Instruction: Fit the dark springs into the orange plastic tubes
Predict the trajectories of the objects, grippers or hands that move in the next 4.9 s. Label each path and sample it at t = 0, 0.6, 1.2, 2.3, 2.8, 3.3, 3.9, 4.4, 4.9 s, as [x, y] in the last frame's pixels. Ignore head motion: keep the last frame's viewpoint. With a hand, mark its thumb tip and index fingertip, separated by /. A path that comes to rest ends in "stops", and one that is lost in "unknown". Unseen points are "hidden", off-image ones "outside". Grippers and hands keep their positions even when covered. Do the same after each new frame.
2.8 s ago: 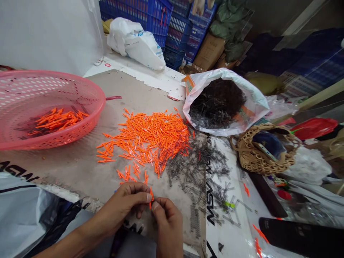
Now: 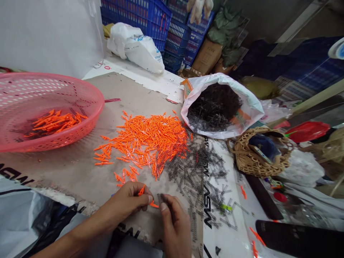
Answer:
orange plastic tube: [142, 191] [140, 190] [123, 169] [132, 200] [132, 196] hidden hidden hidden hidden
orange plastic tube: [154, 205] [151, 198] [137, 184] [146, 205] [146, 202] hidden hidden hidden hidden
orange plastic tube: hidden hidden hidden hidden hidden hidden [141, 186] [153, 194] [150, 197]
dark spring: [161, 199] [157, 201] hidden [151, 212] [150, 209] hidden hidden hidden hidden
dark spring: hidden hidden hidden hidden hidden hidden [163, 201] [162, 196] [152, 202]
left hand: [154, 197]/[149, 207] [154, 196]/[150, 204] [137, 170]/[134, 175] [147, 207]/[142, 214] [147, 204]/[140, 211] unknown

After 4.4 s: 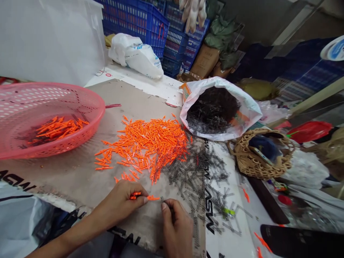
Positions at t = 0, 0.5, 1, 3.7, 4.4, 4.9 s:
bunch of orange tubes with springs: [135, 196] [134, 195] [132, 196] hidden [143, 196] [135, 194]
dark spring: [163, 201] [153, 207] [150, 209] hidden hidden hidden
dark spring: hidden hidden hidden hidden [194, 214] [156, 210]
right hand: [165, 204]/[161, 209] [158, 204]/[154, 209] [154, 209]/[151, 214] [199, 226]/[195, 223] [195, 216]/[192, 212] [156, 216]/[153, 218]

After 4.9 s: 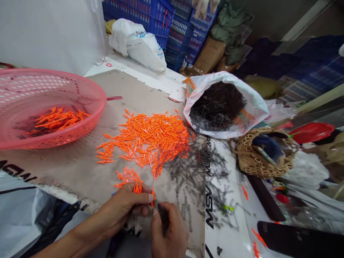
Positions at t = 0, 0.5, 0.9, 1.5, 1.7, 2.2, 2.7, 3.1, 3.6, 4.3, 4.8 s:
bunch of orange tubes with springs: [137, 188] [135, 191] [136, 191] [134, 193] [133, 191] [134, 191] [133, 193] [135, 193] [106, 192] [125, 187] [138, 183]
left hand: [154, 196]/[152, 198] [156, 199]/[152, 205] [155, 200]/[151, 208] [153, 201]/[149, 210] [151, 201]/[148, 208] [150, 204]/[146, 214] [152, 202]/[148, 211] [149, 203]/[146, 211] [123, 178]/[121, 189] [131, 173]/[134, 179] [153, 192]/[152, 197]
right hand: [157, 211]/[154, 212] [156, 208]/[152, 209] [156, 208]/[149, 212] [155, 208]/[149, 217] [154, 207]/[147, 217] [153, 209]/[147, 218] [154, 210]/[149, 218] [153, 207]/[147, 218] [170, 197]/[170, 201] [181, 196]/[176, 200] [159, 200]/[156, 198]

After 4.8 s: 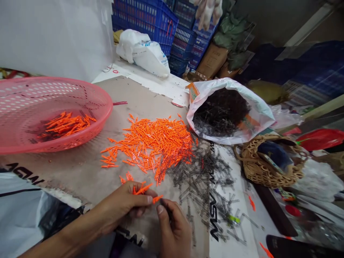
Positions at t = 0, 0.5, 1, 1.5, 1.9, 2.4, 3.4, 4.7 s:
bunch of orange tubes with springs: [141, 189] [136, 191] [137, 193] [138, 197] [137, 195] [57, 114] hidden hidden
orange plastic tube: [157, 199] [148, 201] [151, 201] [152, 203] [151, 209] hidden hidden hidden
dark spring: [161, 204] [151, 208] [153, 209] [155, 210] hidden hidden hidden hidden
left hand: [156, 198]/[155, 204] [150, 205]/[149, 207] [153, 200]/[149, 209] [154, 204]/[146, 217] [152, 204]/[148, 217] [74, 120]/[66, 125] [144, 205]/[151, 213] [152, 206]/[149, 209]
right hand: [162, 207]/[159, 204] [155, 211]/[150, 214] [156, 212]/[151, 215] [156, 213]/[150, 216] [156, 209]/[147, 216] [178, 203]/[179, 200] [163, 207]/[158, 208] [155, 217]/[151, 222]

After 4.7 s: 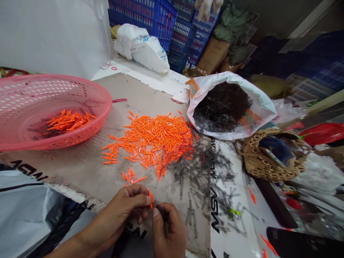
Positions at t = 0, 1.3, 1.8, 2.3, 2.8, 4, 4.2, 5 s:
orange plastic tube: [150, 199] [151, 204] [152, 202] [152, 202] [151, 206] [111, 180] [109, 186] [134, 188]
orange plastic tube: hidden hidden hidden hidden hidden [129, 191] [129, 191] [150, 196]
left hand: [154, 200]/[151, 203] [152, 203]/[151, 206] [154, 204]/[153, 209] [154, 205]/[152, 211] [153, 205]/[152, 212] [117, 175]/[122, 173] [125, 186]/[128, 188] [150, 196]/[150, 199]
right hand: [157, 211]/[153, 215] [156, 207]/[150, 216] [157, 209]/[149, 217] [155, 211]/[151, 219] [156, 210]/[148, 221] [183, 187]/[181, 187] [173, 195]/[174, 190] [174, 201]/[171, 195]

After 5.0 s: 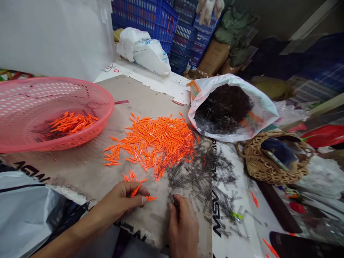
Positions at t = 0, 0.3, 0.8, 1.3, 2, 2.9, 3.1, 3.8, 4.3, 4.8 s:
orange plastic tube: [135, 191] [139, 200] hidden hidden [143, 200] [135, 197] [134, 198] [137, 201] [116, 180] [124, 185]
orange plastic tube: [151, 199] [150, 201] [142, 216] [139, 227] [149, 213] [148, 206] [149, 206] [150, 208] hidden hidden
dark spring: hidden hidden [159, 211] [159, 213] [153, 217] [152, 214] [152, 215] hidden hidden hidden
left hand: [151, 199]/[151, 201] [145, 203]/[149, 208] [143, 214]/[146, 218] [138, 223]/[143, 227] [148, 217]/[150, 215] [151, 206]/[147, 214] [150, 205]/[149, 213] [153, 208]/[150, 218] [131, 179]/[129, 188] [142, 185]/[147, 188]
right hand: [175, 204]/[172, 198] [176, 206]/[171, 200] [164, 218]/[159, 215] [163, 219]/[159, 215] [154, 223]/[147, 220] [154, 221]/[149, 217] [155, 221]/[150, 216] [155, 215]/[148, 218] [170, 201]/[169, 202] [169, 208]/[166, 205]

